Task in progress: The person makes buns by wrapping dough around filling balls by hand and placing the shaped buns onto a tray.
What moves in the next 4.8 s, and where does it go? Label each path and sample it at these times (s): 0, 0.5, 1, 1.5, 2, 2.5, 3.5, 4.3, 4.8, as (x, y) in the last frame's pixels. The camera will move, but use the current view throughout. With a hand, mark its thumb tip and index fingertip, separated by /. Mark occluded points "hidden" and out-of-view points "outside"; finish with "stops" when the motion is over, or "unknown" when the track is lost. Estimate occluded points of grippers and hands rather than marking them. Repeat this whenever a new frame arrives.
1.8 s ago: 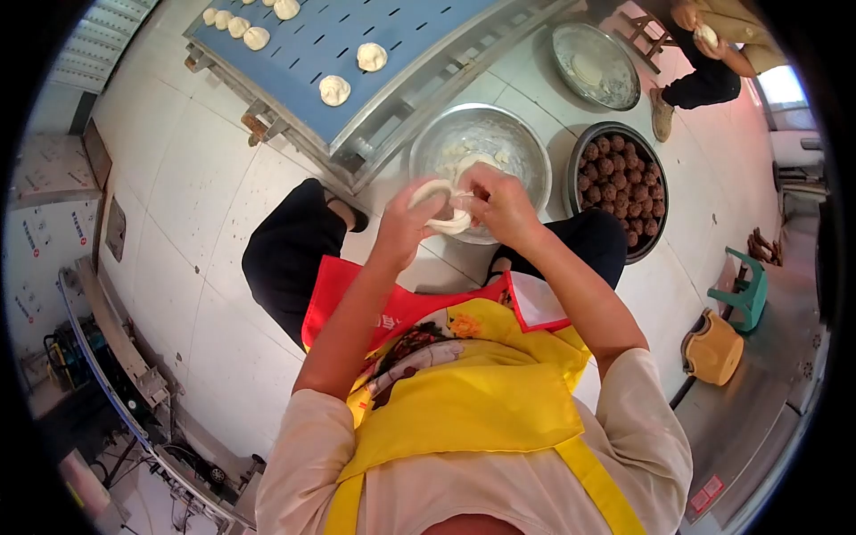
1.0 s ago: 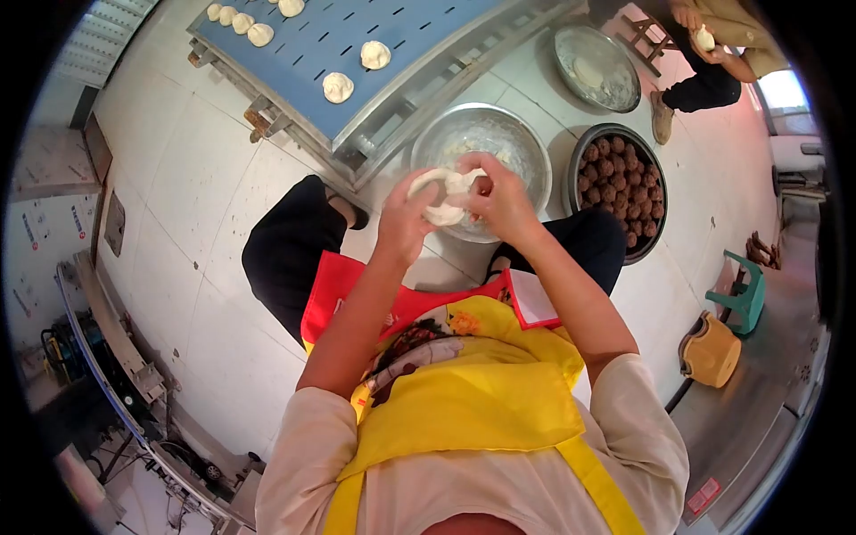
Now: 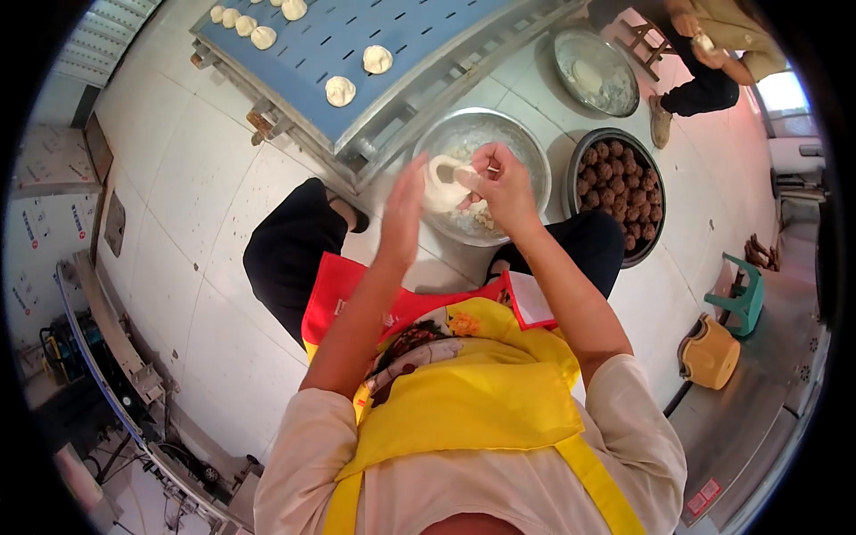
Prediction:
white dough bun: (445, 183) (440, 200) (435, 214) (436, 219) (435, 212) (458, 217) (461, 226) (452, 214) (454, 219)
left hand: (414, 172)/(426, 157) (405, 164)/(444, 172) (422, 159)/(446, 180) (417, 162)/(446, 185) (411, 166)/(441, 178) (438, 163)/(472, 179) (431, 171)/(471, 188) (415, 177)/(454, 175) (426, 178)/(453, 179)
right hand: (459, 180)/(462, 172) (449, 202)/(453, 188) (445, 209)/(442, 198) (437, 218)/(439, 205) (434, 206)/(435, 173) (436, 213)/(444, 180) (437, 242)/(438, 201) (428, 207)/(433, 189) (428, 221)/(429, 201)

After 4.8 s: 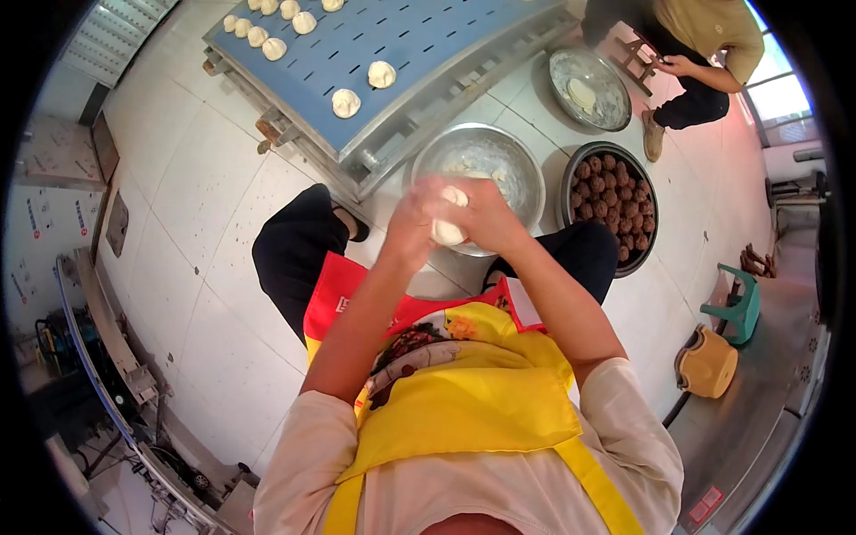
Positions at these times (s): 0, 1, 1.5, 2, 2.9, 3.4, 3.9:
white dough bun: (449, 215) (450, 213) (447, 220) (440, 213) (434, 178) (450, 183) (452, 193)
left hand: (424, 178)/(449, 181) (420, 180)/(447, 181) (425, 182)/(454, 194) (412, 173)/(434, 174) (376, 147)/(443, 143) (446, 207)/(465, 187) (409, 168)/(468, 179)
right hand: (425, 213)/(427, 197) (425, 204)/(425, 184) (427, 213)/(426, 197) (437, 205)/(448, 187) (460, 177)/(460, 162) (469, 149)/(481, 164) (482, 200)/(478, 145)

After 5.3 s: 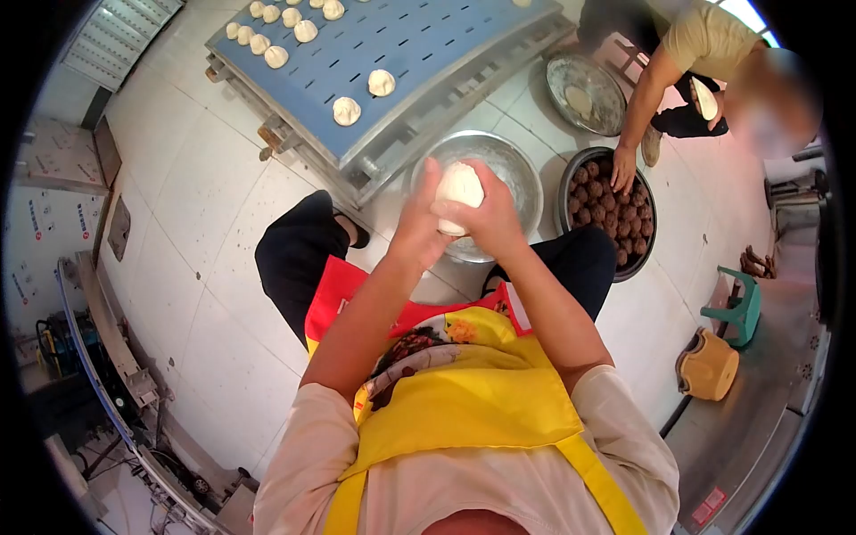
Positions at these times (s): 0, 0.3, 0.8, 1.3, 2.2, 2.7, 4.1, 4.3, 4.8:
white dough bun: (459, 195) (455, 197) (445, 199) (434, 200) (433, 202) (428, 206) (414, 56) stops
left hand: (416, 160)/(464, 172) (418, 161)/(466, 172) (404, 159)/(457, 170) (402, 161)/(452, 172) (401, 172)/(445, 178) (397, 167)/(440, 176) (318, 113)/(328, 114) (330, 120)/(332, 114) (340, 124)/(340, 115)
right hand: (430, 212)/(453, 169) (428, 217)/(449, 171) (425, 218)/(438, 177) (413, 221)/(426, 173) (412, 230)/(420, 179) (413, 239)/(413, 168) (418, 62)/(410, 48) (417, 61)/(405, 50) (425, 66)/(407, 62)

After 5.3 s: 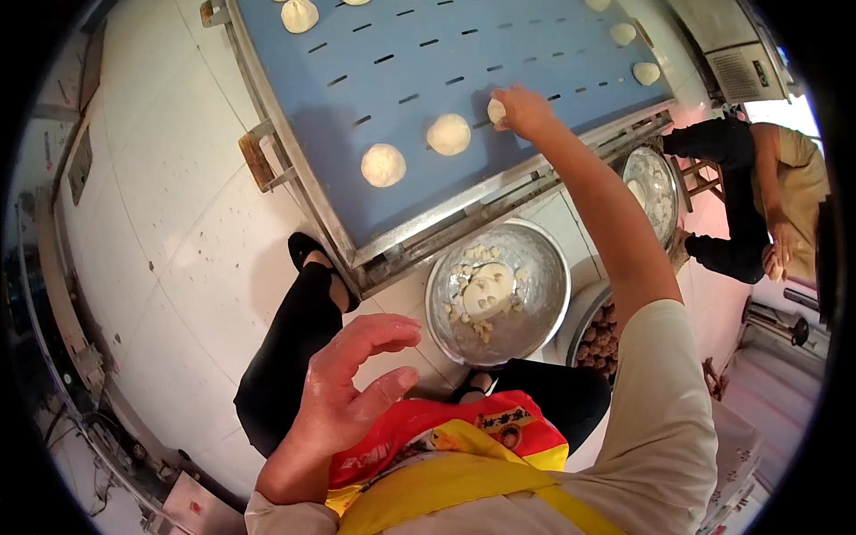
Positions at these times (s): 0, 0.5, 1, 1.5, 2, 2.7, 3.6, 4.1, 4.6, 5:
round dough wrapper: (488, 290) (488, 290) (485, 291) (475, 307) (577, 368) (575, 362) (537, 316) (573, 331) (526, 276) (526, 276)
left hand: (412, 372)/(413, 333) (427, 380)/(424, 340) (448, 377)/(445, 343) (457, 372)/(460, 341) (486, 314)/(498, 318) (564, 348)/(565, 326) (532, 304)/(524, 302) (508, 357)/(497, 333) (454, 353)/(461, 321) (459, 358)/(464, 327)
right hand: (499, 128)/(496, 98) (501, 126)/(515, 74) (491, 297)/(503, 283) (479, 314)/(483, 306) (601, 362)/(598, 338) (623, 354)/(623, 351) (606, 358)/(604, 360) (591, 356)/(598, 332) (488, 279)/(485, 269) (491, 277)/(488, 269)

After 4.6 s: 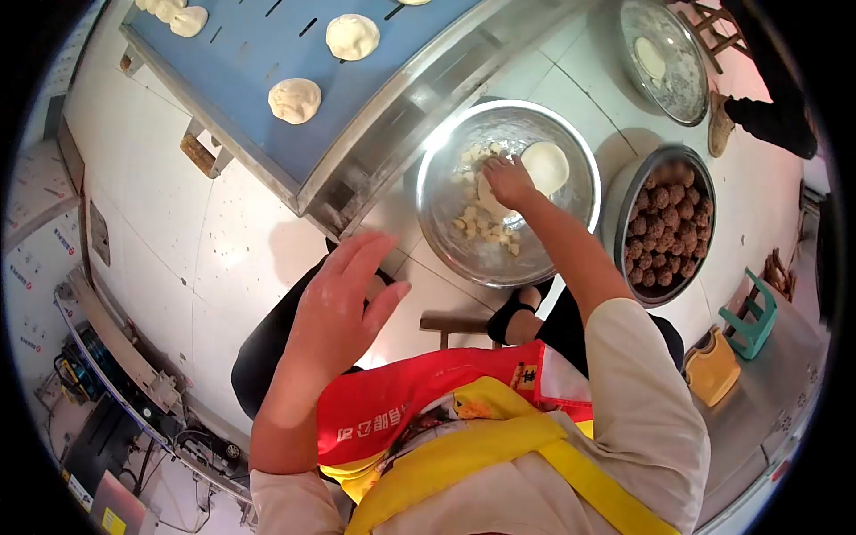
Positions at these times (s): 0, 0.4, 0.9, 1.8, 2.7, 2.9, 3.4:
round dough wrapper: (492, 195) (492, 195) (505, 188) (516, 257) (543, 221) (512, 230) (512, 230)
round dough wrapper: hidden hidden hidden (504, 266) (493, 156) (496, 164) (496, 164)
left hand: (396, 288)/(391, 243) (414, 291)/(410, 249) (466, 252)/(460, 227) (482, 264)/(508, 254) (486, 172)/(490, 158) (457, 204)/(463, 200) (445, 337)/(462, 300)
right hand: (494, 181)/(489, 171) (496, 178)/(491, 170) (517, 226)/(508, 219) (534, 253)/(527, 243) (555, 253)/(552, 249) (533, 282)/(535, 282) (526, 380)/(521, 353)

